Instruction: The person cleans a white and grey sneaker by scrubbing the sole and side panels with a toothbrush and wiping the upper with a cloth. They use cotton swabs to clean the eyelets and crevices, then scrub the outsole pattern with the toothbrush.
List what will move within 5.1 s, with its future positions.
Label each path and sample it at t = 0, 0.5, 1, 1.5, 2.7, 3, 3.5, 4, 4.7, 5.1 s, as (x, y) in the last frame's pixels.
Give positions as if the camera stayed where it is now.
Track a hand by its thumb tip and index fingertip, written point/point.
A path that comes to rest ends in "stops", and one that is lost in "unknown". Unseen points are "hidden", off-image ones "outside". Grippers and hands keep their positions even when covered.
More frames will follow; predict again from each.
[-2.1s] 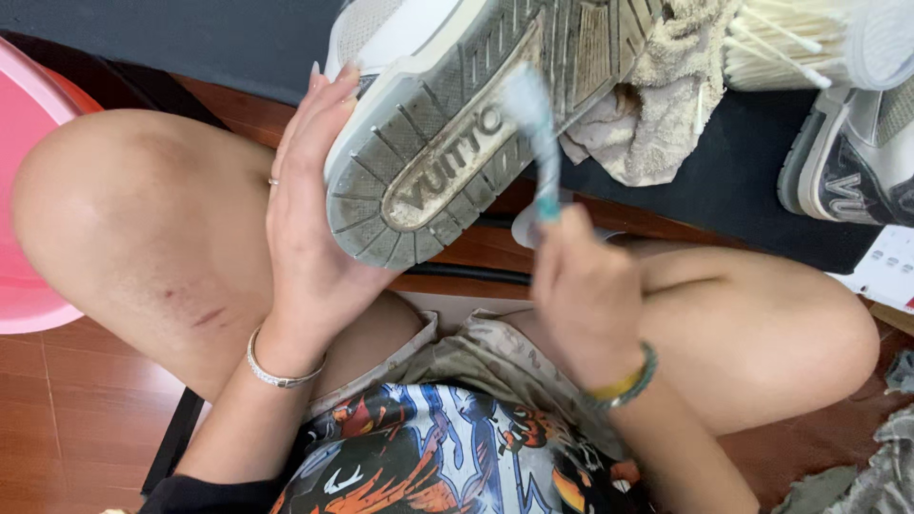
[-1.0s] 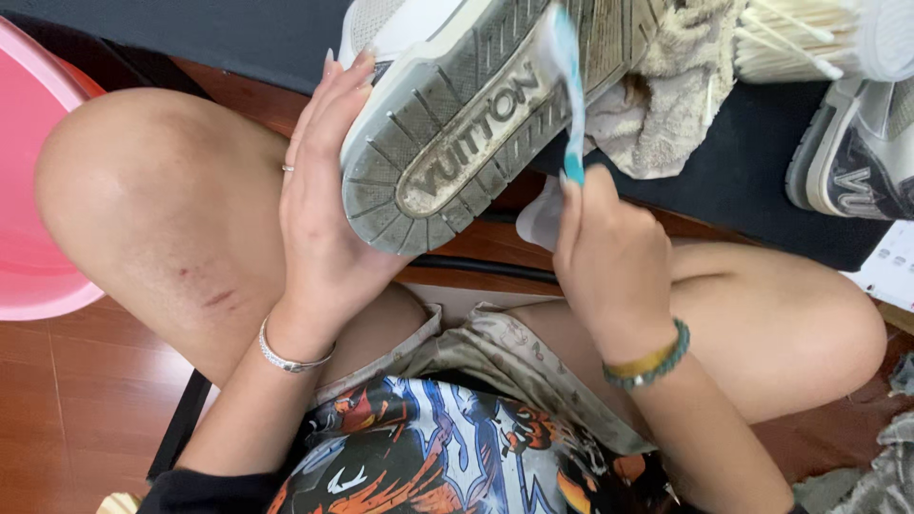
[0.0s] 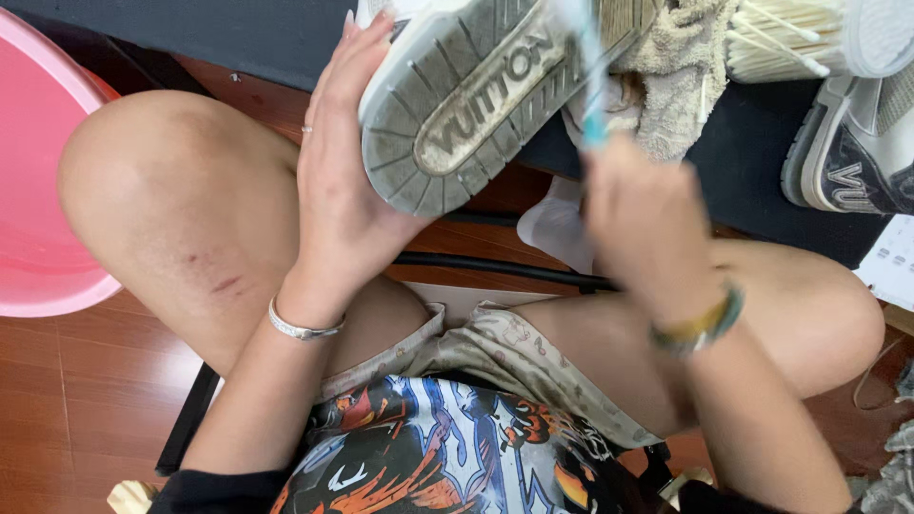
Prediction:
white and grey sneaker: (514, 64) (510, 55) (502, 53) (509, 59) (509, 59) (509, 59) (515, 91) (502, 87) (505, 73) (509, 28)
teal and white toothbrush: (594, 79) (577, 101) (548, 141) (579, 117) (580, 76) (582, 91) (506, 194) (495, 203) (525, 146) (512, 130)
left hand: (468, 165)/(382, 59) (461, 173)/(378, 63) (455, 167)/(366, 64) (439, 315)/(284, 152) (486, 360)/(388, 183) (455, 304)/(312, 118) (477, 148)/(388, 83) (479, 139)/(386, 85) (482, 140)/(391, 72) (475, 134)/(395, 55)
right hand: (578, 162)/(590, 179) (549, 191)/(558, 206) (561, 195)/(573, 214) (578, 182)/(580, 200) (584, 153)/(585, 172) (578, 166)/(577, 185) (485, 262)/(490, 278) (480, 291)/(490, 297) (519, 238)/(534, 254) (533, 209)/(553, 229)

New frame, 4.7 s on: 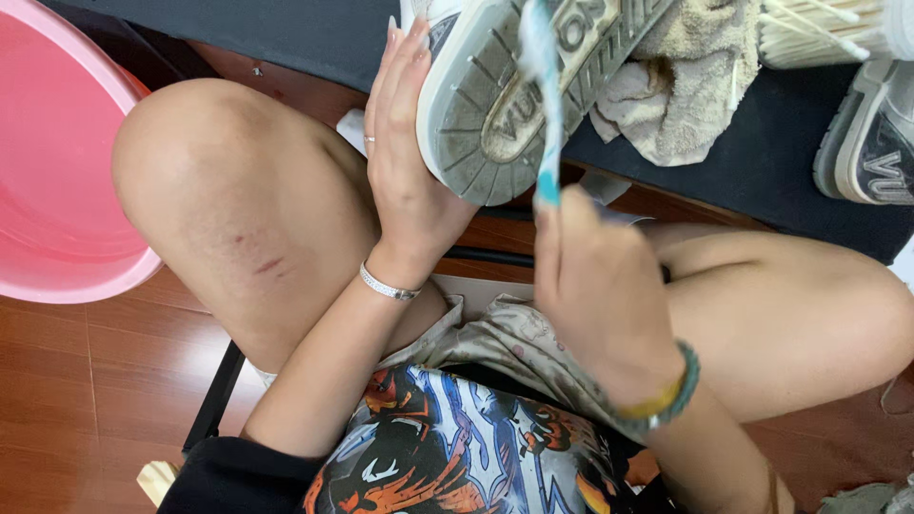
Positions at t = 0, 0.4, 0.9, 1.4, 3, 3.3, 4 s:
white and grey sneaker: (540, 50) (547, 3) outside outside outside outside outside
teal and white toothbrush: (551, 128) (538, 113) (548, 167) (605, 157) hidden hidden (737, 9)
left hand: (507, 123)/(424, 49) (501, 117)/(428, 32) (489, 118)/(422, 26) (484, 112)/(417, 19) (472, 126)/outside (472, 114)/outside (490, 105)/outside
right hand: (543, 221)/(558, 238) (558, 192)/(578, 212) (576, 206)/(607, 219) (627, 207)/(639, 228) unknown

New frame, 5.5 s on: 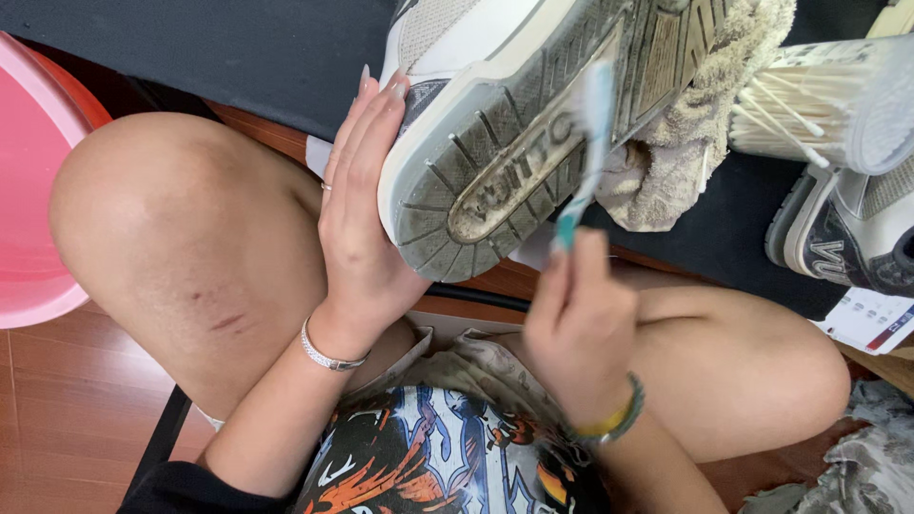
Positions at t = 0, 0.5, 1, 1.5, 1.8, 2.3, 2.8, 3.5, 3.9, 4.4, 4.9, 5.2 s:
white and grey sneaker: (543, 100) (539, 104) (530, 112) (527, 111) (533, 125) (516, 140) (519, 136) (521, 128) (528, 131) (526, 141) (526, 140) (525, 134)
teal and white toothbrush: (588, 178) (515, 239) (542, 183) (522, 234) (614, 136) (563, 179) (610, 132) (535, 254) (539, 238) (685, 179) (604, 195) (519, 257)
left hand: (473, 192)/(399, 105) (474, 198)/(403, 114) (469, 193)/(399, 113) (466, 190)/(397, 110) (471, 191)/(399, 119) (471, 186)/(401, 120) (470, 187)/(401, 122) (472, 192)/(399, 122) (469, 192)/(399, 121) (472, 196)/(409, 126) (474, 191)/(412, 121) (474, 187)/(405, 116)
right hand: (550, 261)/(551, 262) (525, 290)/(531, 283) (532, 280)/(539, 278) (534, 283)/(540, 289) (575, 227)/(580, 244) (567, 236)/(568, 243) (587, 198)/(597, 215) (541, 299)/(546, 304) (544, 288)/(549, 294) (636, 235)/(634, 247) (593, 248)/(595, 255) (534, 301)/(545, 312)

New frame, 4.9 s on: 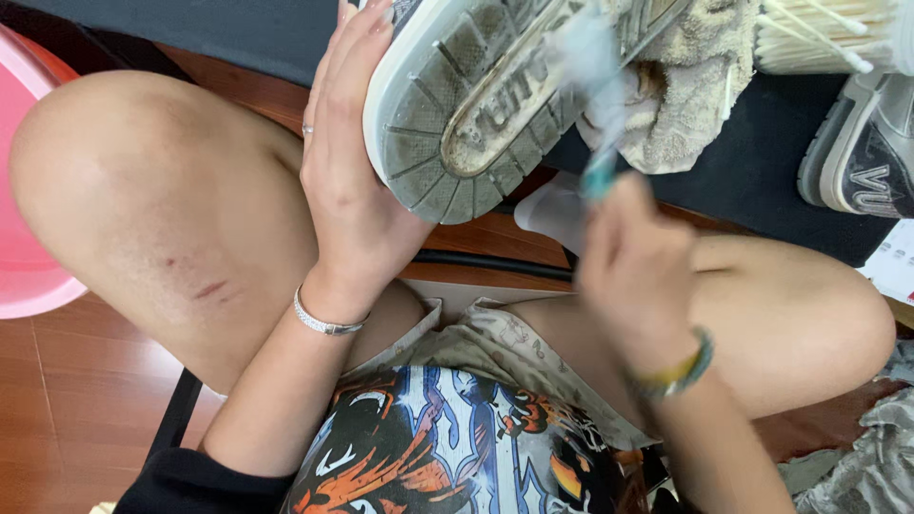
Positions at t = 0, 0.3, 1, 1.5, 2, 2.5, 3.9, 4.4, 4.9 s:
white and grey sneaker: (511, 60) (510, 51) (505, 51) (498, 48) (499, 46) (495, 56) (505, 37) (507, 44) (503, 60)
teal and white toothbrush: (607, 131) (516, 206) (496, 224) (521, 166) (497, 216) (534, 160) (482, 212) (481, 224) (565, 176)
left hand: (460, 130)/(377, 38) (460, 125)/(369, 32) (454, 126)/(364, 29) (449, 124)/(361, 31) (442, 125)/(360, 23) (433, 123)/(358, 28) (452, 114)/(369, 25) (455, 116)/(371, 23) (449, 125)/(376, 22)
right hand: (597, 191)/(599, 199) (534, 253)/(547, 264) (507, 266)/(520, 278) (513, 255)/(522, 265) (505, 266)/(521, 275) (523, 253)/(541, 268) (493, 273)/(512, 282) (499, 265)/(517, 277) (553, 255)/(572, 274)

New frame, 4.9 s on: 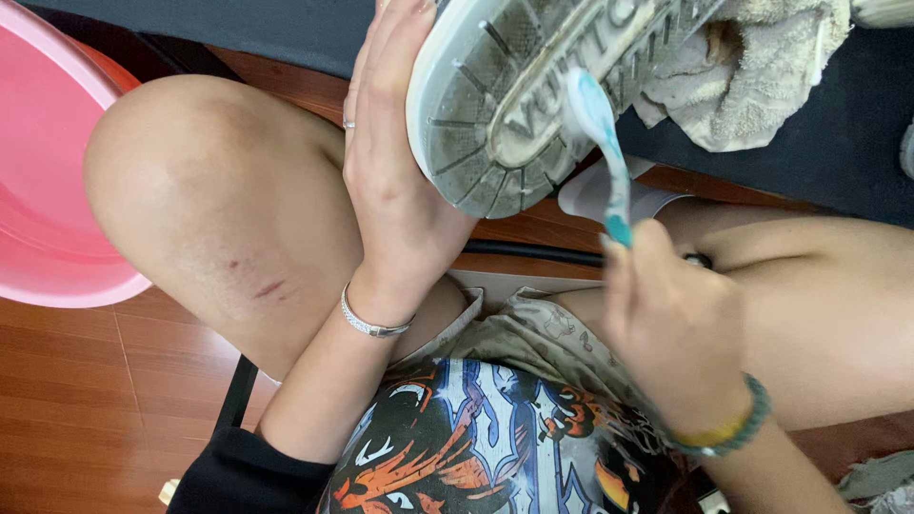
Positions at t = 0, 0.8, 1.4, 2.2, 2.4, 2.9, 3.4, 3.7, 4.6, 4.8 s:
white and grey sneaker: (550, 57) (538, 61) (540, 54) (535, 63) (535, 64) (527, 70) (545, 57) (548, 41) (545, 1) outside
teal and white toothbrush: (615, 171) (580, 175) (573, 207) (668, 108) (659, 142) (672, 127) (634, 121) (650, 93) (666, 80) (634, 114)
left hand: (493, 127)/(419, 31) (489, 113)/(405, 38) (482, 118)/(406, 28) (485, 119)/(414, 34) (483, 117)/(413, 31) (483, 119)/(416, 28) (492, 117)/(416, 36) (503, 109)/(416, 31) (544, 102)/outside (545, 108)/outside
right hand: (604, 255)/(625, 275) (549, 260)/(564, 275) (575, 252)/(581, 260) (617, 213)/(624, 232) (629, 210)/(636, 230) (638, 218)/(636, 230) (621, 179)/(625, 193) (642, 165)/(650, 175) (581, 160)/(557, 157) (554, 188)/(544, 161)

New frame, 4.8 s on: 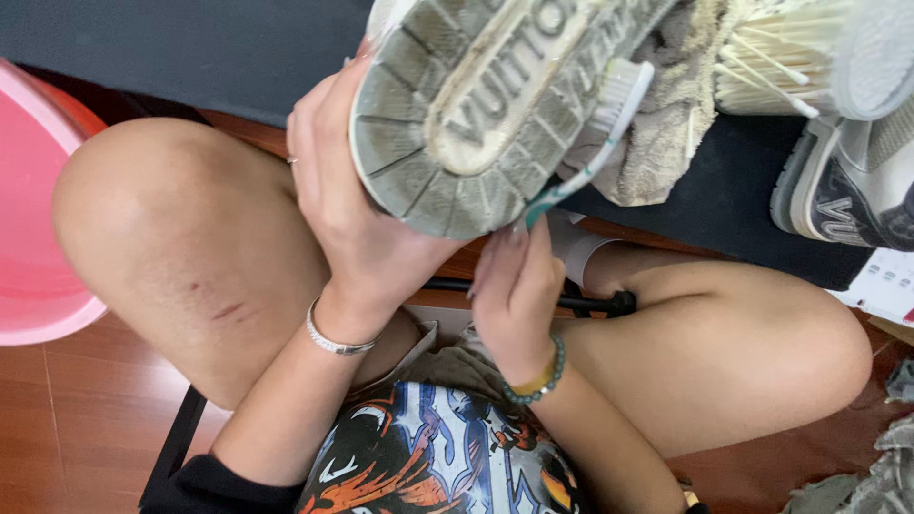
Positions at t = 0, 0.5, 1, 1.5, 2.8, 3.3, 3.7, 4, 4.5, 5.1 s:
white and grey sneaker: (500, 71) (511, 59) (516, 64) (515, 70) (504, 117) (505, 118) (503, 120) (504, 117) (521, 97) (517, 100)
teal and white toothbrush: (588, 168) (528, 234) (563, 123) (510, 261) (573, 153) (570, 181) (564, 214) (535, 212) (506, 241) (542, 180)
left hand: (508, 162)/(380, 62) (479, 163)/(389, 67) (462, 159)/(387, 75) (460, 151)/(391, 70) (464, 159)/(393, 89) (476, 156)/(397, 87) (471, 153)/(400, 85) (476, 152)/(398, 82) (482, 158)/(412, 78) (483, 157)/(409, 76)
right hand: (518, 230)/(510, 204) (538, 284)/(556, 306) (542, 227)/(554, 249) (516, 304)/(537, 321) (547, 233)/(556, 259) (558, 255)/(569, 276) (552, 280)/(562, 299) (522, 288)/(530, 303) (507, 301)/(520, 314) (521, 283)/(532, 295)

